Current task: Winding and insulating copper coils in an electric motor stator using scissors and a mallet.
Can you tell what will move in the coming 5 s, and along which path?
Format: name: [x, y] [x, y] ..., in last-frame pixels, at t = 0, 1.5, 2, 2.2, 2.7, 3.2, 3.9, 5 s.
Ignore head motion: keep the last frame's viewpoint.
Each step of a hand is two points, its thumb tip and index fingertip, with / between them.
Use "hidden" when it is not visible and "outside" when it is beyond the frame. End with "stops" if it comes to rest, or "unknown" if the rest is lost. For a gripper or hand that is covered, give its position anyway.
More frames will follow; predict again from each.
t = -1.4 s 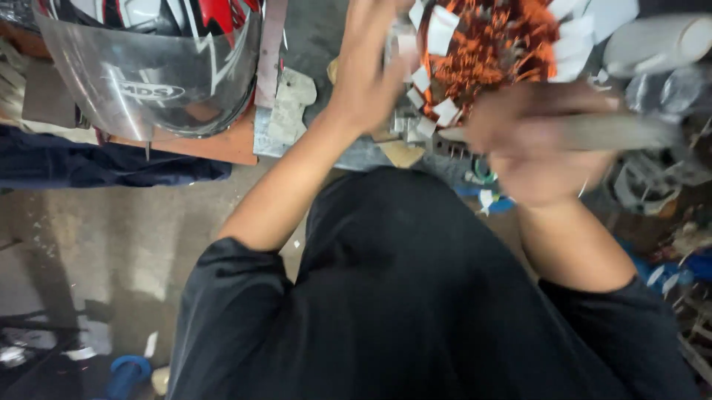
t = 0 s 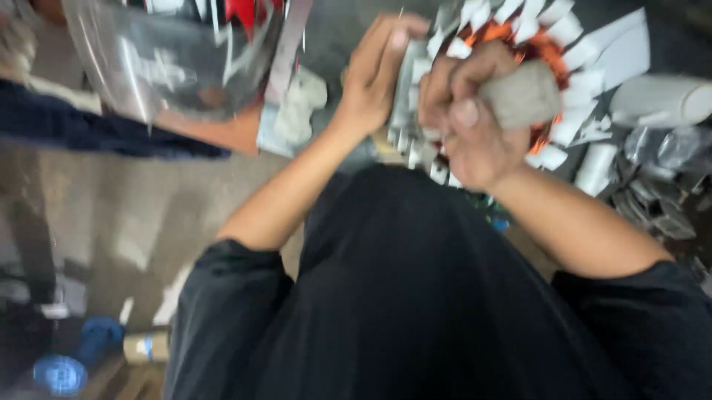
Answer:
motor stator with copper coils: [501, 89] [477, 88] [483, 83] [483, 83] [471, 86] [481, 78] [474, 92] [479, 79]
pale tapered plastic stick: [501, 102] [504, 4] [576, 15] [571, 2] [523, 8] [494, 43] [528, 68] [540, 40]
left hand: [395, 29]/[422, 25] [474, 164]/[489, 133] [438, 162]/[431, 136] [446, 157]/[425, 96] [461, 161]/[469, 116] [468, 163]/[474, 135] [392, 110]/[384, 57] [468, 142]/[459, 73]
right hand: [467, 88]/[461, 89] [454, 42]/[476, 3] outside outside [537, 1]/outside [442, 62]/[470, 46] [501, 62]/[517, 61] [504, 20]/[539, 24]

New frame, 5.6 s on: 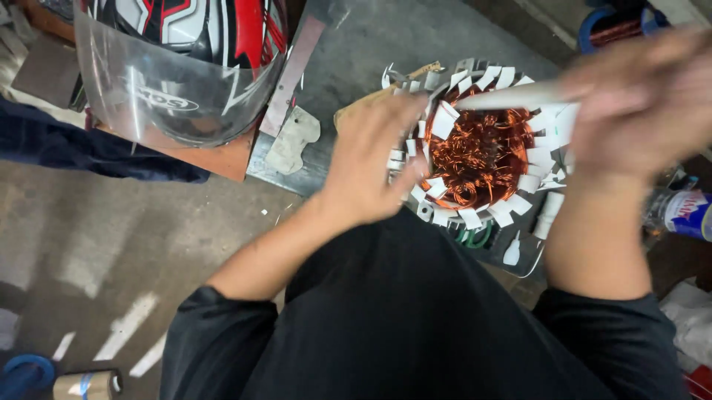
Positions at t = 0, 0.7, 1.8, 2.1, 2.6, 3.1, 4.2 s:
motor stator with copper coils: [476, 147] [480, 136] [483, 140] [486, 138] [489, 125] [490, 142] [501, 131]
pale tapered plastic stick: [567, 91] [585, 25] [663, 47] [644, 44] [578, 112] [676, 87] outside
left hand: [428, 161]/[431, 99] [471, 142]/[464, 96] [489, 116]/[502, 73] [477, 114]/[495, 84] [491, 104]/[490, 93] [517, 122]/[529, 95] [515, 116]/[514, 108]
right hand: [646, 62]/[648, 77] [592, 26]/[549, 39] outside [641, 38]/[654, 25] [541, 120]/[549, 106] outside outside

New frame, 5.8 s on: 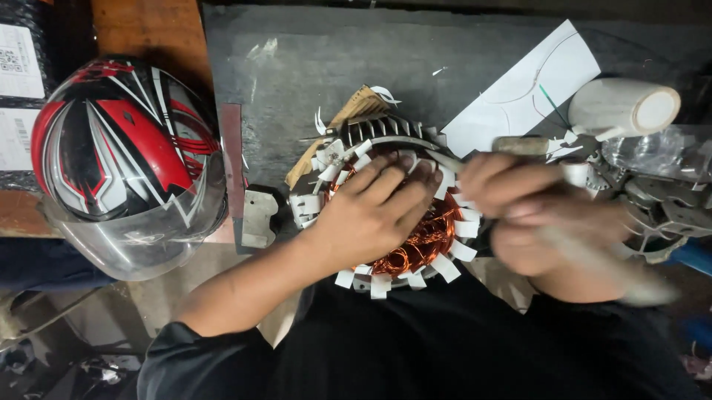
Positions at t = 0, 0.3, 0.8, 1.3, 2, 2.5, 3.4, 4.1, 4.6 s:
motor stator with copper coils: [387, 206] [380, 205] [384, 210] [377, 216] [378, 225] [379, 203] [376, 208] [387, 228] [387, 228]
pale tapered plastic stick: [545, 228] [447, 247] [495, 239] [417, 259] [425, 231] [594, 218] [505, 192] [514, 262] [497, 233]
left hand: [422, 195]/[431, 185] [413, 200]/[410, 204] [422, 192]/[428, 192] [340, 203]/[331, 163] [312, 225]/[311, 173] [489, 248]/[462, 209] [452, 239]/[437, 231] [401, 314]/[373, 260] [418, 333]/[401, 282]
right hand: [512, 194]/[504, 181] [416, 269]/[418, 257] [460, 251]/[456, 222] [393, 242]/[418, 237] [398, 225]/[420, 218] [603, 229]/[552, 194] [463, 220]/[470, 194] [485, 275]/[482, 262] [454, 233]/[472, 225]

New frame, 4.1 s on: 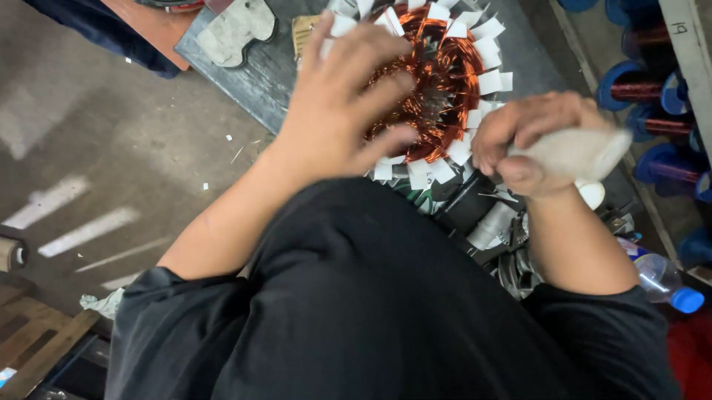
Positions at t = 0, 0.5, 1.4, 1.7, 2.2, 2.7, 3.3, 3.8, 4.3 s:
motor stator with copper coils: [414, 89] [414, 89] [417, 101] [411, 103] [404, 101] [401, 106] [417, 88] [413, 85] [412, 77]
pale tapered plastic stick: [545, 153] [564, 111] [516, 148] [511, 193] [484, 212] [488, 213] [598, 216] [518, 195] [562, 219]
left hand: [419, 137]/[407, 90] [414, 170]/[417, 128] [393, 100]/[399, 85] [376, 86]/[385, 82] [374, 94]/[390, 92] [367, 100]/[386, 97] [437, 167]/[427, 162] [432, 156]/[425, 152] [424, 146]/[418, 146]
right hand: [504, 160]/[510, 147] [545, 75]/[528, 109] [454, 125]/[467, 153] [457, 191]/[465, 181] [459, 169]/[456, 188] [456, 187]/[484, 194] [531, 197]/[540, 195] [480, 166]/[454, 191] [566, 228]/[569, 214]

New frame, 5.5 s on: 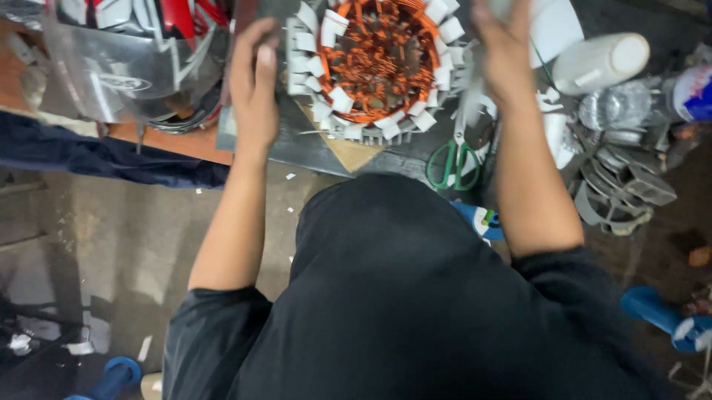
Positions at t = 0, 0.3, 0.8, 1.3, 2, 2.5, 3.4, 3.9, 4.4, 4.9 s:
motor stator with copper coils: [376, 61] [370, 64] [371, 81] stops
pale tapered plastic stick: [476, 72] [473, 90] [468, 121] [476, 136] [354, 40] [362, 47] [363, 48] [366, 52] [366, 55] [364, 46]
mallet with black handle: [501, 107] [501, 107] [501, 107] [501, 107] [501, 107] [573, 64] outside [444, 20] [436, 20] outside
left hand: [266, 53]/[273, 21] [272, 68]/[273, 22] outside [382, 203]/[377, 130] [342, 93]/[343, 42] [327, 100]/[352, 50] [334, 104]/[361, 56] [337, 106]/[361, 60] [348, 115]/[355, 75] [339, 97]/[357, 50]
right hand: [479, 13]/outside [458, 22]/[449, 18] [434, 138]/[450, 115] [488, 170]/[526, 102] [482, 135]/[497, 124] [565, 92]/[592, 46] outside [494, 88]/[488, 63] [449, 71]/[436, 44] [592, 28]/outside

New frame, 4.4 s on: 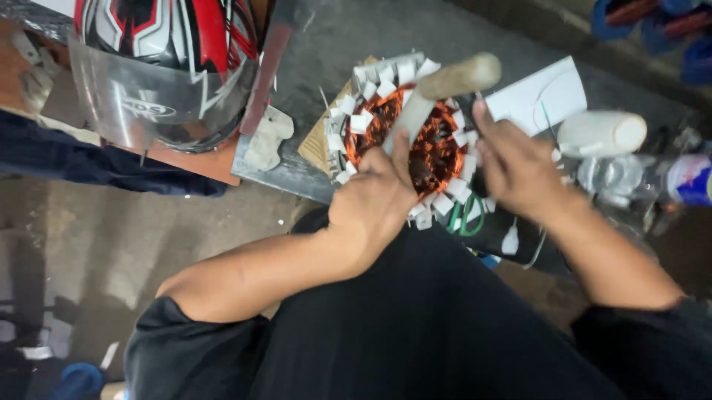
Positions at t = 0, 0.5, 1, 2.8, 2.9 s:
pale tapered plastic stick: [405, 124] [406, 120] [426, 122] [427, 142] [419, 144]
mallet with black handle: [476, 106] [660, 104] [620, 88] [620, 204] [504, 163]
left hand: [380, 176]/[391, 140] [378, 163]/[400, 123] [386, 162]/[410, 120] [383, 162]/[424, 133] [376, 158]/[422, 136]
right hand: [480, 148]/[472, 124] [627, 153]/[695, 101] [599, 139]/[648, 84] [604, 252]/[613, 206] [498, 200]/[514, 170]

